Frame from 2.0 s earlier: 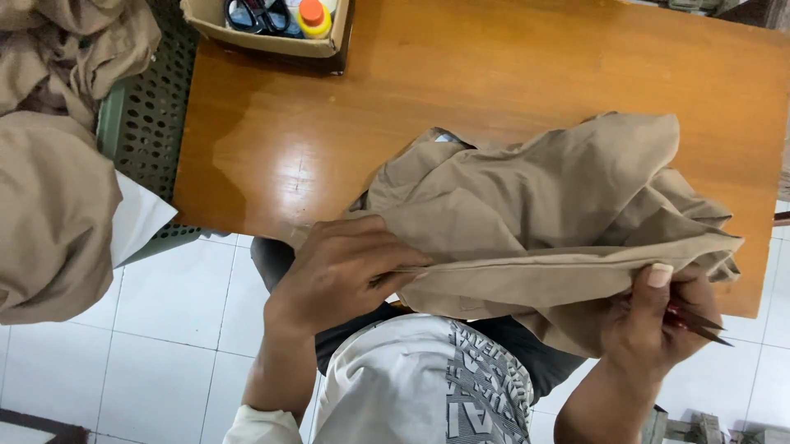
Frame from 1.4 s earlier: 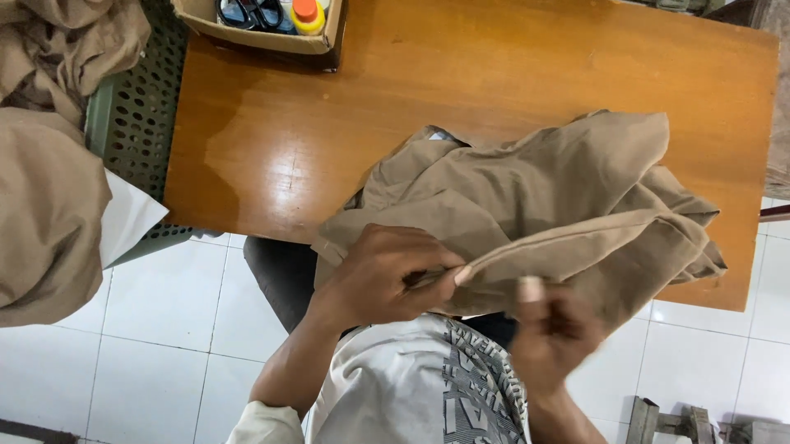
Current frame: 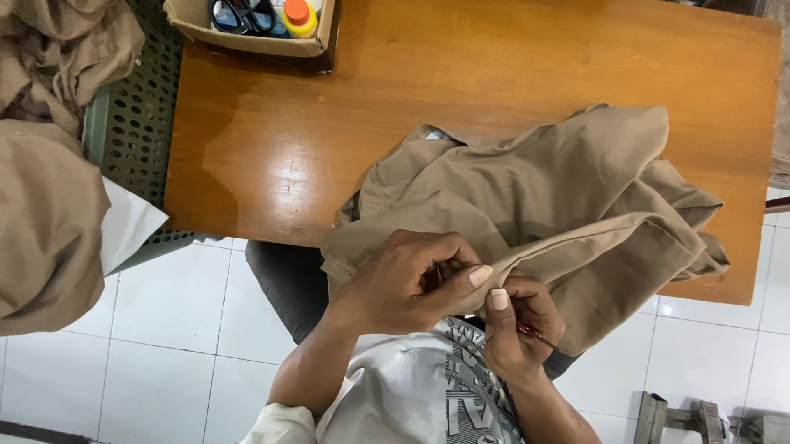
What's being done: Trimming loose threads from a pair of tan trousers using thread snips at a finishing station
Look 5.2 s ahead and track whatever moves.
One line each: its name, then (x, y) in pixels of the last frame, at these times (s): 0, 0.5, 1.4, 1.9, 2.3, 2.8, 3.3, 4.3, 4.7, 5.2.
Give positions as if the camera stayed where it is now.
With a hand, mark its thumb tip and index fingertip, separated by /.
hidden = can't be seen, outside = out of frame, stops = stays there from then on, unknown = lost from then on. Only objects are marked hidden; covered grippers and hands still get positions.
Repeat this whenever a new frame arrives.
red-handled thread snips: (533, 334) (607, 304) (511, 327) (527, 335) (534, 324) (571, 269) (578, 306) (584, 377) (570, 344) (580, 311)
left hand: (483, 275)/(468, 281) (411, 287)/(402, 291) (472, 281)/(456, 294) (471, 274)/(448, 294) (471, 267)/(460, 282) (482, 364)/(484, 302) (464, 316)/(467, 298) (485, 313)/(471, 310) (488, 291)/(486, 277) (486, 278)/(483, 268)
right hand: (499, 291)/(494, 299) (578, 250)/(572, 257) (474, 296)/(470, 313) (489, 302)/(486, 326) (510, 286)/(498, 316) (553, 226)/(532, 253) (552, 265)/(559, 263) (507, 326)/(520, 292) (509, 277)/(509, 273) (530, 254)/(524, 256)

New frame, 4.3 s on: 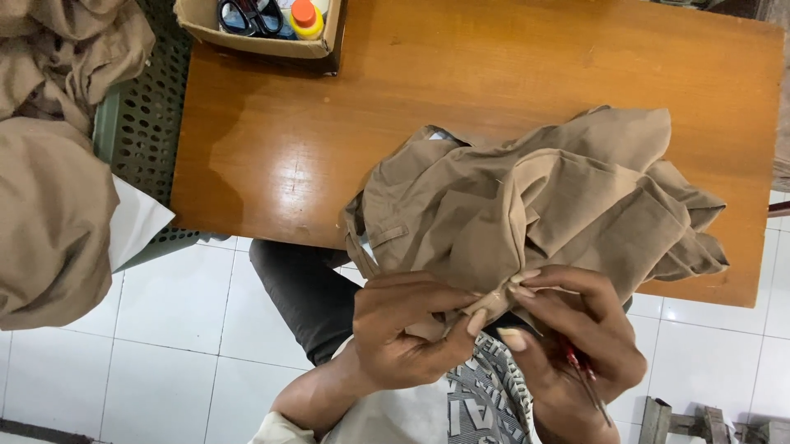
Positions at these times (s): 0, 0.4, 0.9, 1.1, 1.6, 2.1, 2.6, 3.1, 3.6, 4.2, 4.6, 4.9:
red-handled thread snips: (584, 374) (570, 341) (580, 309) (555, 279) (523, 272) (519, 269) (517, 270) (521, 274) (520, 274) (518, 273) (545, 274) (552, 313)
left hand: (486, 310)/(473, 307) (489, 288)/(488, 275) (487, 275)/(484, 266) (485, 271)/(480, 269) (494, 271)/(491, 265) (493, 270)/(489, 266) (494, 273)/(490, 270) (492, 275)/(491, 269) (491, 284)/(490, 270) (490, 284)/(490, 274) (494, 274)/(494, 262) (487, 266)/(487, 251)
right hand: (508, 323)/(521, 290) (510, 275)/(510, 271) (531, 253)/(525, 255) (561, 295)/(537, 239) (531, 283)/(532, 250) (530, 276)/(527, 256) (526, 276)/(526, 260) (534, 284)/(532, 259) (533, 281)/(531, 265) (527, 280)/(528, 265) (557, 282)/(548, 256) (475, 295)/(525, 261)

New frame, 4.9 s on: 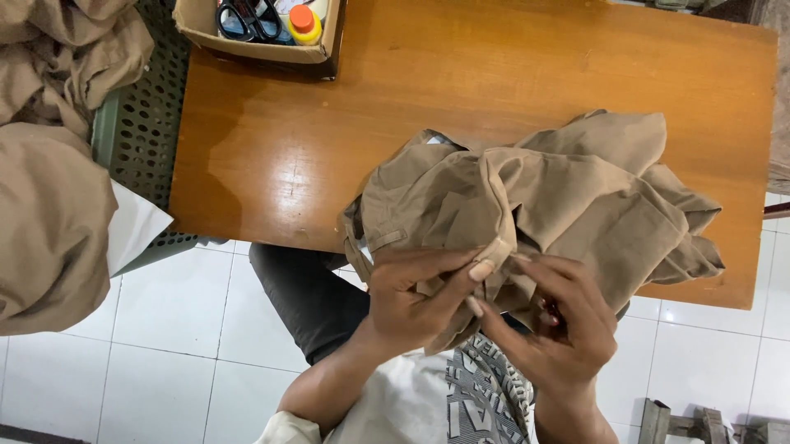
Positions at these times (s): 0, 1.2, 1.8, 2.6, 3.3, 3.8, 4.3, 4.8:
tan trousers: (533, 207) (532, 209) (534, 216) (552, 212) (537, 232) (539, 224) (530, 222) (531, 224)
red-handled thread snips: (549, 314) (555, 290) (484, 314) (580, 286) (621, 259) (637, 260) (586, 289) (589, 298)
left hand: (485, 268)/(484, 253) (451, 231)/(456, 215) (433, 117)/(443, 112) (544, 218)/(539, 215) (497, 225)/(499, 235) (491, 278)/(488, 242) (457, 211)/(474, 205) (439, 190)/(453, 184)
right hand: (472, 297)/(523, 263) (518, 262)/(522, 260) (440, 294)/(468, 266) (547, 237)/(574, 222) (575, 253)/(585, 249) (592, 249)/(599, 247) (517, 260)/(561, 237) (547, 274)/(543, 273)

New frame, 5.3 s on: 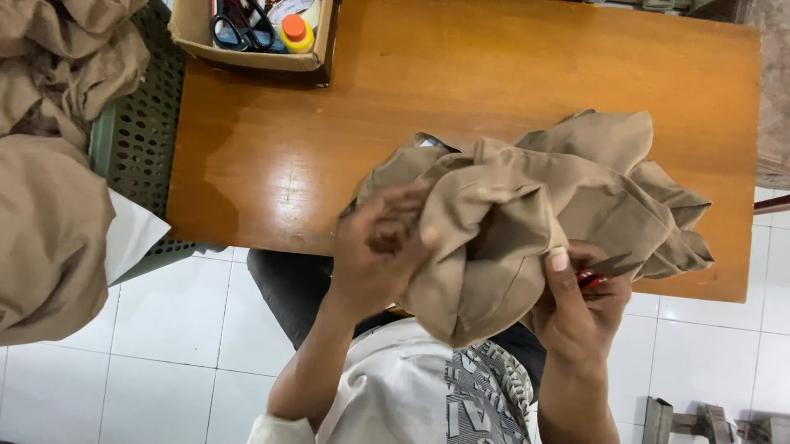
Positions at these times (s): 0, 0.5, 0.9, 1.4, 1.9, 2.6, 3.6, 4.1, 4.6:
tan trousers: (525, 220) (520, 218) (519, 213) (518, 213) (511, 222) (513, 223) (518, 217) (512, 209) (520, 227)
red-handled thread snips: (596, 279) (611, 303) (601, 313) (598, 295) (580, 246) (586, 212) (593, 243) (568, 235) (583, 261)
left hand: (440, 231)/(426, 192) (431, 263)/(437, 277) (384, 250)/(393, 242) (399, 254)/(401, 263) (437, 288)/(439, 297) (378, 259)/(385, 299) (385, 238)/(386, 229) (382, 211)/(365, 192) (478, 256)/(487, 177)
right hand: (557, 255)/(554, 251) (588, 272)/(584, 268) (576, 273)/(565, 283) (582, 259)/(564, 278) (538, 230)/(536, 200) (547, 208)/(562, 231) (587, 204)/(594, 214) (515, 238)/(529, 236) (508, 248)/(543, 206)

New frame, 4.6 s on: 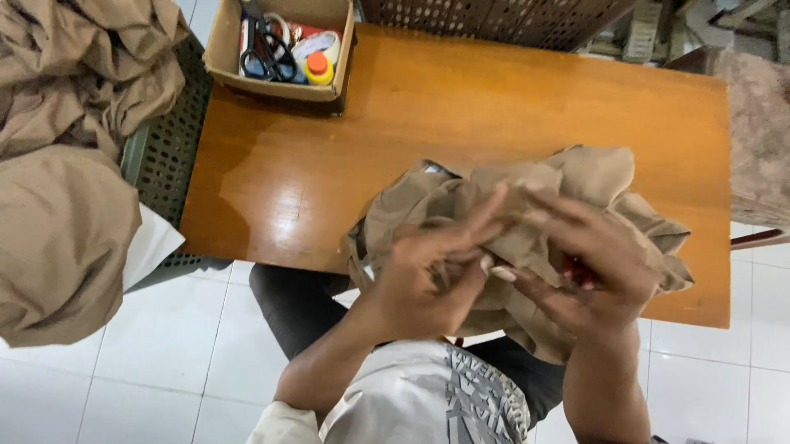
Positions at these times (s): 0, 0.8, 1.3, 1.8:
tan trousers: (521, 241) (530, 248) (528, 244) (502, 243)
red-handled thread snips: (576, 271) (665, 275) (747, 269) (712, 254)
left hand: (483, 267)/(494, 195) (475, 261)/(452, 198) (423, 216)/(416, 209) (387, 190)/(331, 213)
right hand: (509, 261)/(541, 222) (633, 228)/(637, 230) (726, 202)/(708, 256) (677, 198)/(664, 215)

